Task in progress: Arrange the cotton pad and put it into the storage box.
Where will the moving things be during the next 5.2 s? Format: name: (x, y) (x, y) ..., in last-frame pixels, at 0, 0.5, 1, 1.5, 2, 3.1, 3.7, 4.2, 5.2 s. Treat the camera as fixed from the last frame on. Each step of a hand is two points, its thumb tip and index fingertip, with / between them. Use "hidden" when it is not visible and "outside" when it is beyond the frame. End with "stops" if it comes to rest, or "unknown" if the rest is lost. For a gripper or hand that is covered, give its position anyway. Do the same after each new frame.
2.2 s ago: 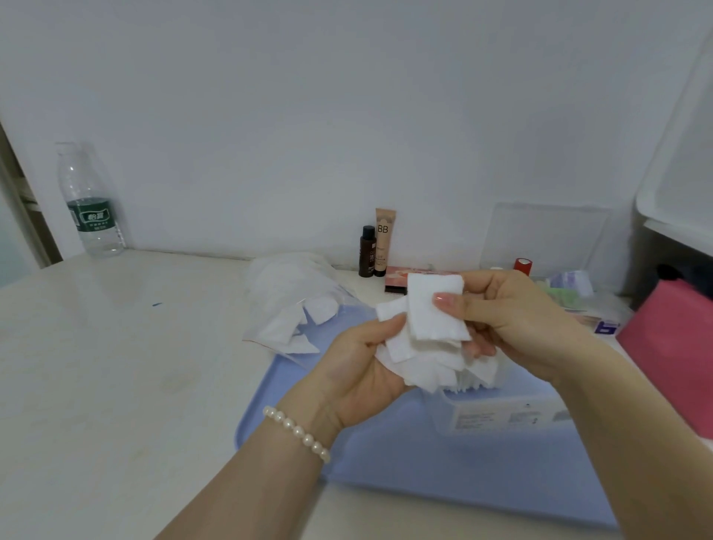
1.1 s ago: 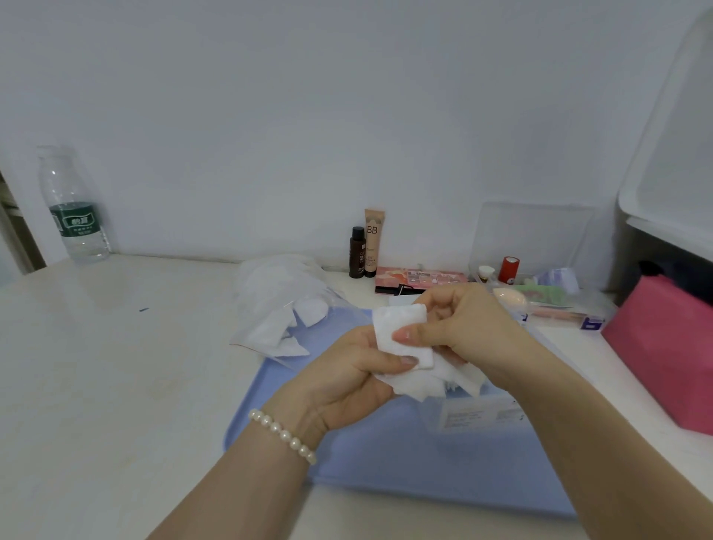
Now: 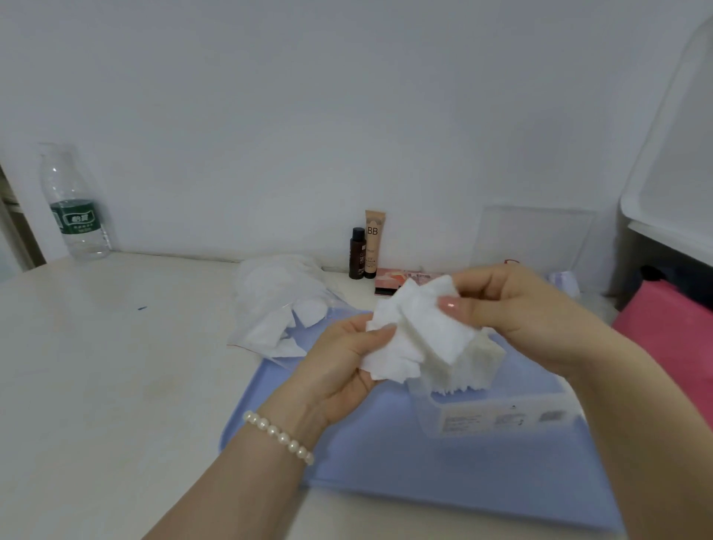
stack of white cotton pads: (418, 328) (425, 356) (424, 358) (405, 330) (418, 318) (405, 327) (401, 322) (399, 315) (413, 336)
left hand: (397, 330)/(414, 322) (411, 375)/(440, 342) (412, 378)/(441, 339) (403, 358)/(432, 319) (414, 324)/(425, 310) (393, 317)/(410, 306) (390, 309)/(407, 304) (381, 302)/(411, 294) (400, 323)/(417, 315)
right hand: (427, 310)/(416, 304) (417, 344)/(418, 333) (413, 348)/(418, 321) (417, 320)/(413, 315) (429, 291)/(433, 278) (410, 311)/(417, 293) (403, 309)/(421, 278) (407, 305)/(419, 296) (430, 344)/(427, 327)

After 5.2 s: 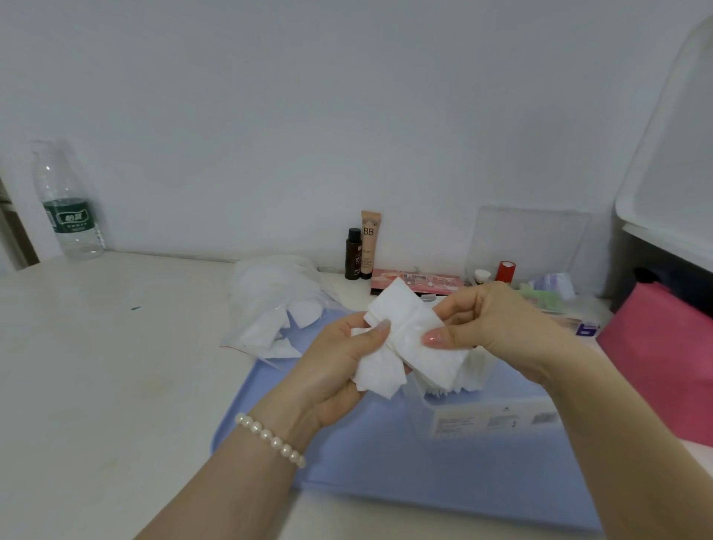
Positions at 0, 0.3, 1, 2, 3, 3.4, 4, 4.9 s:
stack of white cotton pads: (407, 337) (405, 337) (421, 335) (410, 342) (411, 345) (408, 348) (405, 352) (447, 318)
left hand: (394, 324)/(411, 317) (393, 325)/(411, 321) (399, 336)/(412, 343) (406, 358)/(425, 343) (399, 362)/(419, 349) (401, 357)/(422, 345) (412, 348)/(424, 345) (397, 340)/(393, 326)
right hand: (424, 346)/(420, 329) (413, 346)/(420, 320) (445, 315)/(427, 305) (420, 322)/(417, 309) (416, 325)/(418, 309) (406, 332)/(416, 318) (400, 338)/(416, 319) (440, 306)/(450, 296)

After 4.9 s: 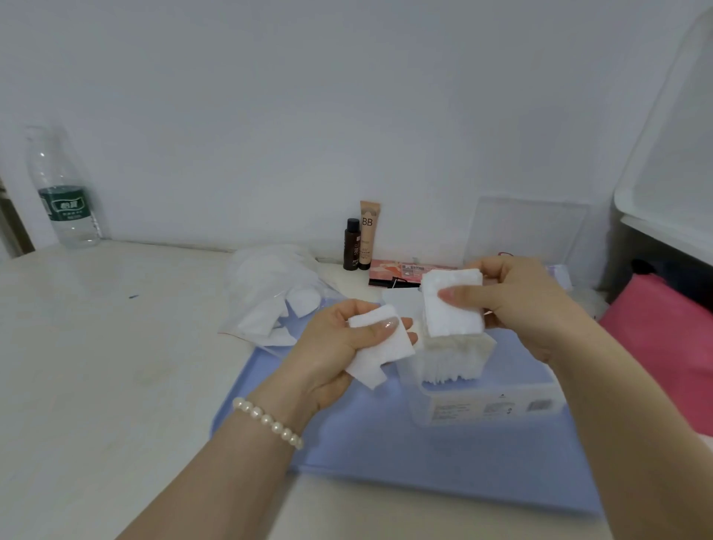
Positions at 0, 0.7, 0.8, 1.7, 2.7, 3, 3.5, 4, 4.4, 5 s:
stack of white cotton pads: (446, 306) (410, 339) (406, 339) (405, 328) (419, 356) (536, 281) (500, 351) (492, 355) (487, 341) hidden
narrow folded cotton pad: (368, 372) (384, 414) stops
left hand: (396, 328)/(392, 314) (365, 300)/(363, 290) (368, 300)/(366, 290) (378, 315)/(397, 315) (407, 378)/(409, 301) (457, 308)/(467, 282) (483, 344)/(489, 328) (470, 339)/(478, 323) (471, 328)/(476, 302) (203, 305)/(236, 292)
right hand: (438, 294)/(449, 285) (404, 342)/(404, 326) (395, 342)/(394, 328) (408, 318)/(400, 298) (400, 356)/(413, 342) (538, 273)/(560, 266) (502, 323)/(504, 304) (472, 316)/(495, 322) (489, 298)/(498, 307) (286, 323)/(278, 327)

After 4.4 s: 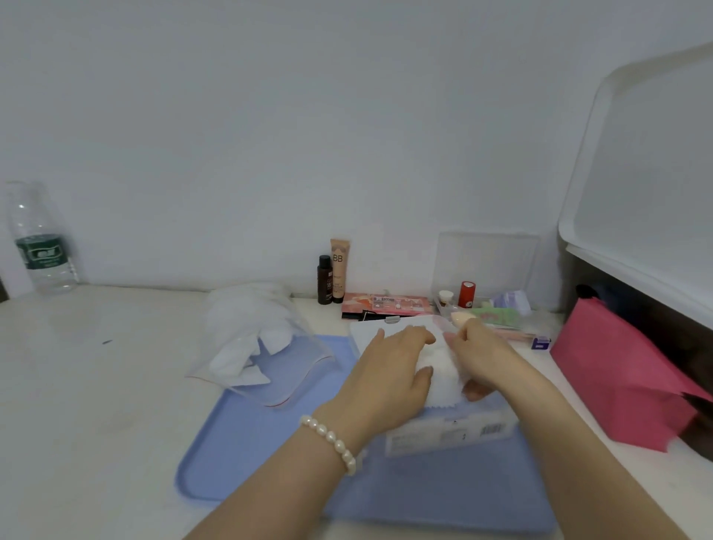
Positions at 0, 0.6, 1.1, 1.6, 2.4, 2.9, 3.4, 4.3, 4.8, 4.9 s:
clear zip bag of cotton pads: (253, 340) (240, 331) (236, 319) (237, 322) (231, 332) (229, 333) (222, 332) (230, 342) stops
crumpled wad of cotton pads: hidden hidden hidden hidden (230, 369) (239, 379) (243, 382) (300, 360) (317, 352) (320, 358)
single square cotton pad: hidden hidden hidden hidden hidden hidden (268, 423) (235, 481) stops
left hand: (425, 359)/(431, 334) (172, 351)/(205, 335) (198, 343)/(227, 351) (183, 334)/(209, 333) (209, 353)/(226, 315) (188, 374)/(227, 329) (231, 388)/(257, 339) (277, 326)/(282, 336) (343, 369)/(347, 345) (343, 378)/(349, 350)
right hand: (446, 328)/(457, 336) (253, 363)/(247, 367) (232, 334)/(258, 312) (249, 321)/(253, 322) (297, 347)/(295, 339) (291, 368)/(291, 339) (281, 364)/(283, 377) (341, 354)/(328, 353) (348, 339)/(355, 314) (353, 333)/(354, 319)

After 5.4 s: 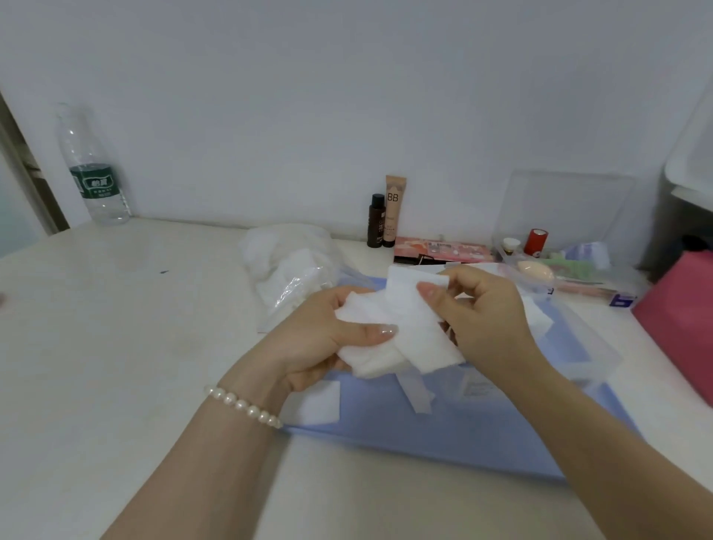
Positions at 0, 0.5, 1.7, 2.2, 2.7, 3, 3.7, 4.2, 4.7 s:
crumpled wad of cotton pads: (396, 325) (376, 328) (369, 331) stops
single square cotton pad: (313, 403) (313, 403) (313, 403) (313, 403) (313, 403) (313, 403) (313, 403) (300, 404) (336, 328)
small neat stack of cotton pads: hidden (422, 349) (411, 317) (398, 313) (404, 377) (405, 379) (375, 362) (314, 308) (323, 304)
left hand: (401, 344)/(395, 309) (393, 345)/(376, 312) (330, 330)/(326, 341) (370, 309)/(393, 312) (399, 356)/(414, 356) (388, 349)/(410, 354) (376, 364)/(384, 337) (324, 294)/(331, 281) (326, 289)/(333, 278)
right hand: (421, 282)/(435, 303) (417, 335)/(440, 345) (420, 315)/(419, 303) (429, 281)/(426, 285) (394, 357)/(406, 346) (396, 360)/(404, 352) (400, 301)/(402, 308) (315, 380)/(318, 362) (365, 350)/(387, 322)

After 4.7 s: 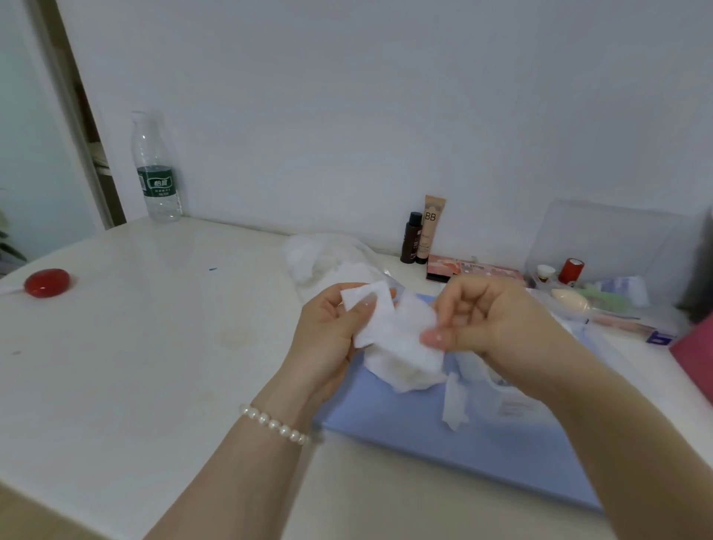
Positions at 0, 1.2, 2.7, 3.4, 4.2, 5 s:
clear zip bag of cotton pads: (334, 268) (346, 287) (349, 278) (364, 289) stops
small neat stack of cotton pads: (369, 312) (295, 295) (328, 307) (437, 317) (469, 342) (461, 334)
loose bunch of cotton pads: hidden hidden (363, 317) (500, 290) (514, 301) (535, 301)
left hand: (374, 298)/(380, 289) (295, 290)/(300, 273) (332, 299)/(341, 287) (440, 304)/(451, 303) (453, 313)/(484, 321) (458, 321)/(474, 307)
right hand: (415, 357)/(441, 333) (377, 332)/(356, 314) (399, 313)/(385, 318) (498, 283)/(501, 271) (492, 299)/(515, 285) (539, 295)/(552, 278)

